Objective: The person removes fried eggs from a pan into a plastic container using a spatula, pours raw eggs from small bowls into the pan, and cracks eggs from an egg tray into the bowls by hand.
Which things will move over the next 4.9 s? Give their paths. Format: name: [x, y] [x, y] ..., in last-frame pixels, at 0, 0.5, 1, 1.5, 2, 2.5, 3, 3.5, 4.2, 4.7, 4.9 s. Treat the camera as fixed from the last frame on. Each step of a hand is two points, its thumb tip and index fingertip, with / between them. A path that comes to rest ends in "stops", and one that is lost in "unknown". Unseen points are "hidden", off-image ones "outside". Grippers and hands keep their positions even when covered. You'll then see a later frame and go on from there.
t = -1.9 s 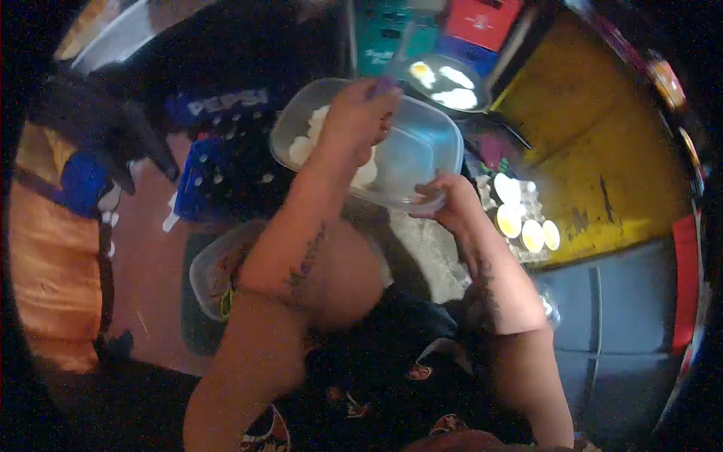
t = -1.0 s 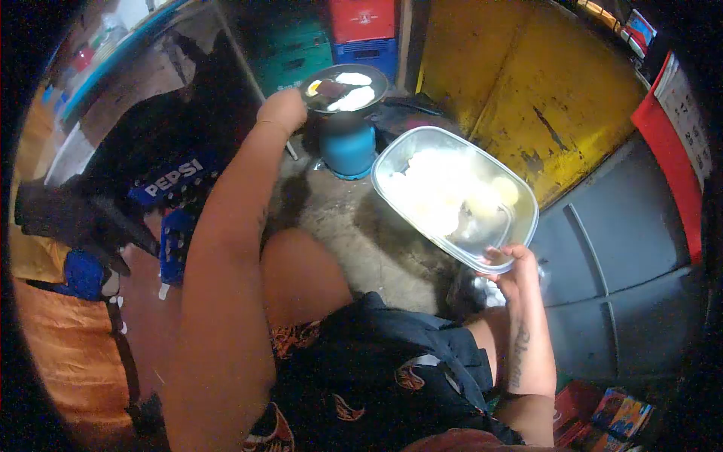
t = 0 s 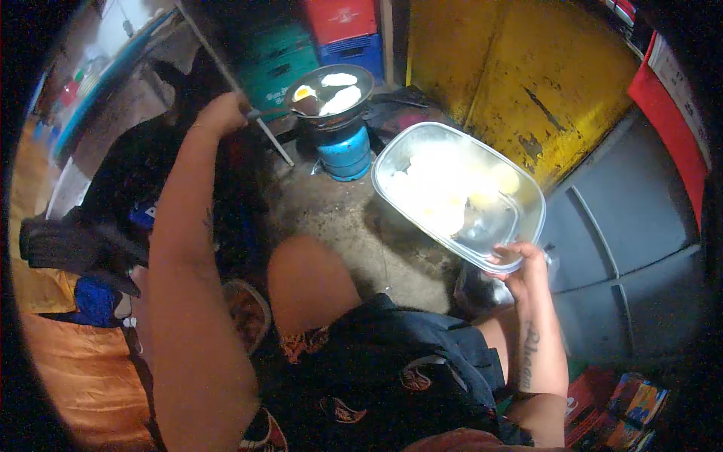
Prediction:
clear plastic container: [458, 197] [457, 196] [460, 195] [464, 193] [465, 195] [464, 190] [450, 185] [443, 187] [443, 191] [446, 198] [445, 198]
metal spatula with purple handle: [278, 110] [305, 115] [319, 110] [322, 110] [324, 110] [313, 101] [314, 114] [309, 114] [311, 120] [340, 170] [355, 200]
large white fried egg: [341, 101] [350, 94] [352, 94] [354, 93] [354, 92] [344, 82] [341, 88] [336, 90] [336, 89] [398, 135] [420, 176]
left hand: [243, 122]/[246, 111] [284, 135]/[282, 122] [309, 128]/[304, 119] [311, 124]/[312, 118] [314, 123]/[315, 117] [302, 120]/[294, 115] [298, 129]/[296, 128] [292, 134]/[293, 134] [291, 142]/[289, 137] [297, 204]/[300, 184] [309, 225]/[315, 204]
right hand: [514, 245]/[506, 243] [512, 243]/[504, 243] [513, 241]/[502, 243] [517, 244]/[508, 242] [518, 243]/[506, 242] [515, 237]/[505, 239] [502, 229]/[489, 228] [493, 225]/[480, 223] [489, 227]/[477, 224] [492, 233]/[485, 235] [494, 237]/[486, 238]

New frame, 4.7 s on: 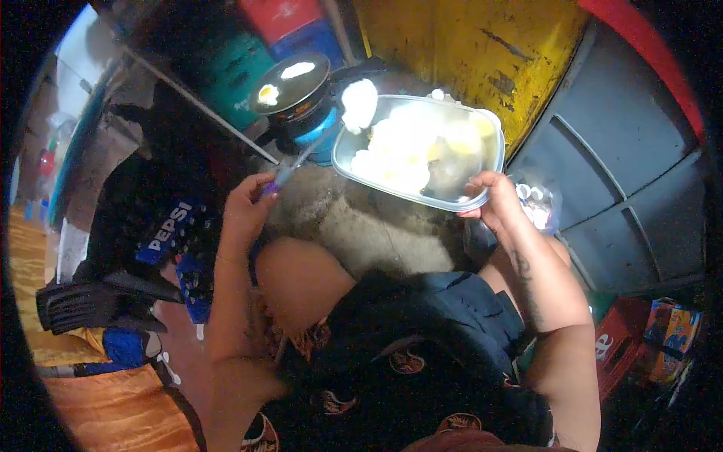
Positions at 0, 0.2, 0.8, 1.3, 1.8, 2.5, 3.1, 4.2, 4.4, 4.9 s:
clear plastic container: [419, 153] [418, 154] [425, 165] [426, 166] [425, 159] [421, 160] [424, 155] [427, 152] [426, 151] [420, 146]
metal spatula with purple handle: [306, 154] [329, 179] [323, 168] [314, 158] [273, 119] [280, 94] [291, 93] [292, 96] [286, 101] [272, 116]
large white fried egg: [359, 105] [393, 139] [398, 147] hidden hidden hidden hidden hidden hidden hidden
left hand: [273, 196]/[272, 177] [291, 213]/[291, 192] [288, 210]/[291, 190] [282, 213]/[280, 192] [262, 140]/[255, 135] [270, 102]/[263, 104] [283, 107]/[277, 109] [284, 118]/[276, 113] [276, 123]/[269, 119] [261, 144]/[257, 139]
right hand: [475, 177]/[469, 181] [479, 181]/[471, 184] [483, 191]/[478, 189] [488, 193]/[480, 193] [488, 188]/[478, 189] [489, 188]/[478, 190] [490, 185]/[479, 181] [491, 183]/[480, 179] [489, 181]/[478, 177] [480, 172]/[469, 177]

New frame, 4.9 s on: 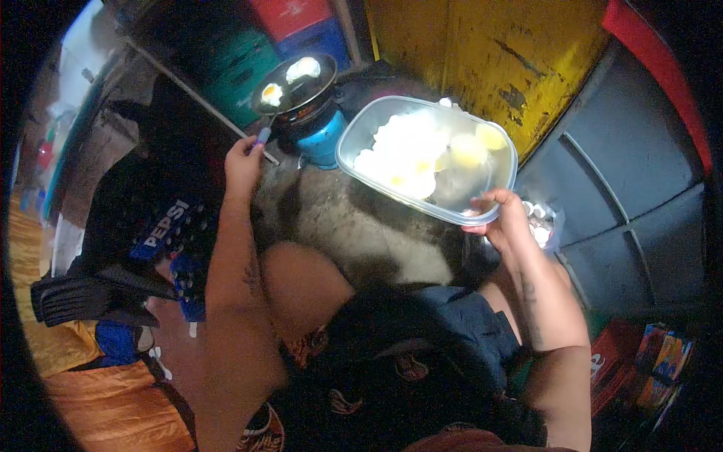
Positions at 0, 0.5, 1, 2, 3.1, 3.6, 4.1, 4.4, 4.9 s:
clear plastic container: [427, 159] [424, 162] [421, 168] [427, 181] [424, 187] [423, 186] [420, 191] stops
metal spatula with purple handle: [275, 116] [277, 134] [290, 150] [332, 196] [333, 176] [320, 181] [336, 207] [338, 217] [341, 216]
oval fried egg: [303, 69] [303, 86] [350, 91] [400, 157] [406, 165] [404, 164] [394, 172] [395, 177] [395, 180]
left hand: [261, 145]/[257, 140] [261, 165]/[257, 156] [252, 200]/[249, 181] [267, 227]/[280, 213] [277, 196]/[281, 177] [253, 209]/[258, 188] [274, 230]/[284, 220] [279, 247]/[289, 236] [286, 251]/[291, 238]
right hand: [487, 191]/[475, 194] [482, 193]/[470, 191] [483, 196]/[474, 197] [484, 211]/[480, 199] [481, 211]/[474, 209] [481, 211]/[473, 211] [480, 215]/[474, 215] stops

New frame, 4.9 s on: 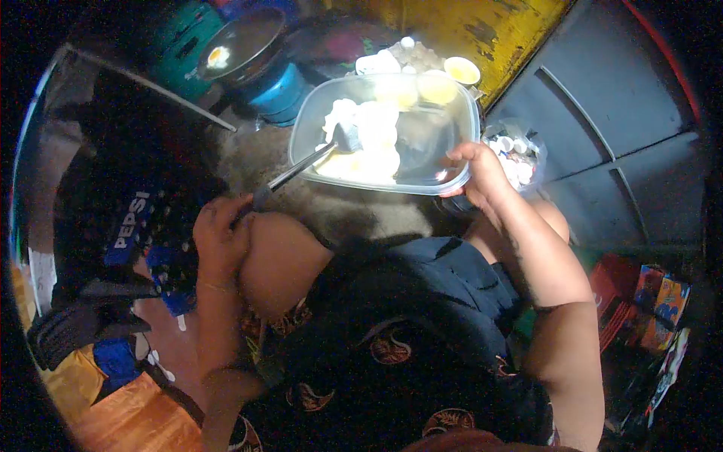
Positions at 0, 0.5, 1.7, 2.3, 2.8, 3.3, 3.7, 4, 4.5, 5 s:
clear plastic container: [385, 133] [383, 130] [377, 125] [373, 129] [364, 126] [360, 129] [351, 129] [339, 128] [323, 119] [318, 116]
metal spatula with purple handle: [299, 167] [292, 164] [279, 163] [278, 167] [270, 164] [267, 169] [259, 173] [248, 174] [235, 167] [231, 161]
oval fried egg: [356, 121] [353, 116] [343, 113] [337, 117] [325, 114] [322, 118] [308, 119] [290, 119] [272, 108] [268, 101]
left hand: [244, 217]/[246, 201] [238, 209]/[238, 188] [234, 206]/[231, 186] [236, 204]/[233, 185] [229, 202]/[226, 183] [228, 210]/[224, 190] [220, 214]/[216, 195] [210, 217]/[205, 197] [199, 210]/[196, 193] [193, 208]/[192, 191]
right hand: [453, 151]/[446, 150] [452, 148]/[442, 146] [448, 142]/[441, 142] [442, 146]/[432, 146] [436, 142]/[424, 143] [433, 143]/[422, 145] [425, 140]/[413, 143] [412, 136]/[401, 144] [395, 123]/[385, 131] [391, 122]/[387, 125]

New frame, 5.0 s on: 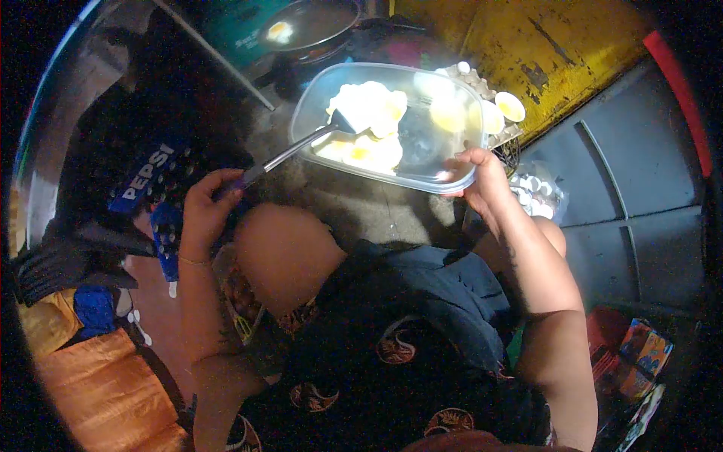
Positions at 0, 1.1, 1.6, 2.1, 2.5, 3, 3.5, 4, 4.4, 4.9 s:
clear plastic container: [389, 128] [421, 88] [433, 104] [438, 110] stops
metal spatula with purple handle: [289, 153] [277, 29] [276, 26] [291, 22] [287, 25] [282, 28] [273, 26] [265, 19] [255, 23] [264, 27]
oval fried egg: [361, 107] outside outside outside outside stops
left hand: [238, 196]/[238, 176] [245, 53]/[246, 47] [246, 47]/[245, 40] [262, 55]/[263, 42] [262, 59]/[262, 47] [262, 61]/[259, 48] [258, 57]/[254, 50] [245, 56]/[238, 49] [240, 38]/[238, 40] [243, 47]/[237, 48]
right hand: [462, 155]/[450, 152] [498, 127]/[484, 127] [507, 151]/[493, 138] [509, 156]/[497, 146] [508, 159]/[491, 151] [507, 157]/[491, 146] [507, 155]/[493, 145] [510, 159]/[494, 150] stops

